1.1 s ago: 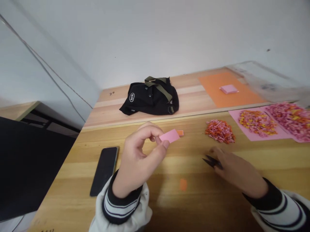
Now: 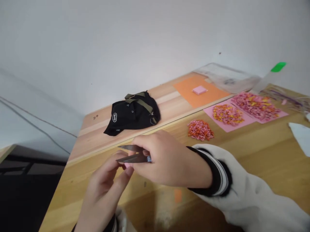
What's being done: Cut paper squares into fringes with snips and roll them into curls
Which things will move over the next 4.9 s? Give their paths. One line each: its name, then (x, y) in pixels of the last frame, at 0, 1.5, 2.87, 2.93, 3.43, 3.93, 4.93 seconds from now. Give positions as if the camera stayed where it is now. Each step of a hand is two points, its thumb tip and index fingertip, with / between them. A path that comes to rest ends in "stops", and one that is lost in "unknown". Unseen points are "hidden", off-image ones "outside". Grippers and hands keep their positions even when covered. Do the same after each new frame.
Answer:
small pink paper square: (129, 165) (109, 152) (100, 153) (101, 152) (103, 157) (101, 164) (99, 167)
blue-handled thread snips: (138, 155) (138, 156) (123, 160) (122, 162) (122, 164) (119, 167) (124, 165)
left hand: (132, 167)/(136, 162) (109, 155)/(122, 163) (105, 154)/(116, 147) (106, 154)/(115, 146) (107, 161)/(117, 157) (109, 165)/(119, 163) (106, 164)/(121, 166)
right hand: (128, 164)/(140, 164) (128, 146)/(126, 158) (121, 175)/(110, 147) (122, 176)/(108, 150) (114, 181)/(119, 175) (114, 181)/(114, 189) (120, 175)/(122, 189)

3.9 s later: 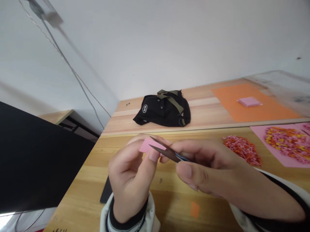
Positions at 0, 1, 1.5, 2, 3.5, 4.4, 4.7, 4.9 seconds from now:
left hand: (158, 149)/(168, 151) (156, 147)/(169, 154) (153, 151)/(165, 152) (154, 153)/(166, 152) (152, 152)/(163, 151) (155, 155)/(165, 154) (154, 155)/(165, 155) (152, 153)/(164, 150)
right hand: (169, 167)/(158, 173) (171, 163)/(163, 177) (173, 166)/(170, 185) (173, 168)/(171, 188) (172, 169)/(168, 190) (174, 165)/(170, 187) (175, 169)/(168, 185) (176, 172)/(168, 182)

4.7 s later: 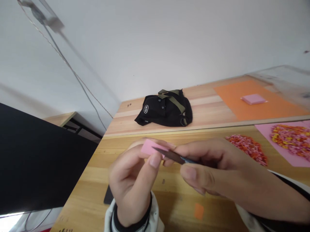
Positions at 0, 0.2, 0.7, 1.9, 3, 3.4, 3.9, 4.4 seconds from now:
right hand: (177, 171)/(171, 187) (178, 174)/(171, 184) (177, 170)/(173, 190) (177, 170)/(182, 195) (179, 170)/(176, 191) (177, 169)/(181, 192) (176, 168)/(178, 189) (179, 165)/(182, 190)

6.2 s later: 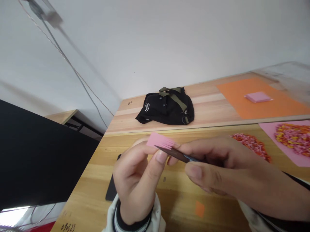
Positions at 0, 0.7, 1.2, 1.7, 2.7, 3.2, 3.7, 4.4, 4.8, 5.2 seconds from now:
small pink paper square: (160, 142) (156, 136) (178, 147) (183, 153) (176, 154) (163, 143) (157, 139) stops
blue-handled thread snips: (185, 157) (186, 156) (197, 129) (193, 137) (194, 136) (191, 144) (182, 155) (180, 153) stops
left hand: (162, 154)/(171, 153) (156, 146)/(164, 148) (176, 156)/(188, 159) (185, 158)/(180, 146) (167, 157)/(181, 167) (163, 149)/(176, 163) (161, 144)/(177, 155) (162, 143)/(180, 153) (161, 144)/(181, 157) (162, 145)/(180, 156)
right hand: (181, 168)/(179, 188) (178, 171)/(180, 179) (180, 150)/(184, 150) (174, 158)/(177, 156) (179, 157)/(185, 160) (186, 140)/(184, 163) (177, 145)/(180, 168) (176, 144)/(182, 166) (177, 145)/(180, 169) (177, 145)/(182, 169)

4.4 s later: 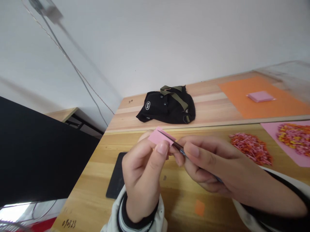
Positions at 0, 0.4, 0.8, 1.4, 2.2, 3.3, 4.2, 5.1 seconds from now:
left hand: (165, 141)/(184, 152) (165, 142)/(185, 156) (165, 143)/(184, 155) (162, 141)/(175, 155) (160, 142)/(179, 154) (160, 142)/(176, 158) stops
right hand: (181, 143)/(186, 165) (181, 144)/(184, 168) (181, 143)/(185, 168) (183, 143)/(186, 167) (181, 143)/(187, 168) (181, 141)/(187, 170) stops

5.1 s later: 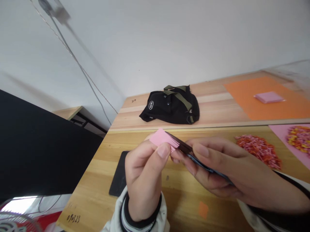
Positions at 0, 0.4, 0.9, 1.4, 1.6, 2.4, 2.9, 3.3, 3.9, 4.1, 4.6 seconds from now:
small pink paper square: (164, 140) (164, 139) (182, 138) (206, 168) (210, 173) (197, 166) (197, 165) (197, 167) (195, 161) (195, 162) (196, 163)
blue-handled thread snips: (193, 155) (197, 156) (220, 164) (220, 172) (218, 169) (215, 168) stops
left hand: (166, 143)/(183, 161) (166, 144)/(183, 162) (182, 144)/(191, 150) (201, 168)/(204, 168) (203, 173)/(207, 173) (200, 170)/(199, 162) (197, 167)/(197, 163) (195, 164)/(197, 163) (195, 165)/(195, 161) (196, 165)/(195, 163) (193, 163)/(194, 164)
right hand: (188, 143)/(196, 174) (188, 142)/(194, 174) (219, 170)/(216, 168) (218, 173)/(218, 175) (216, 172)/(216, 189) (213, 176)/(215, 187) (210, 177)/(206, 181) (209, 178)/(203, 173) stops

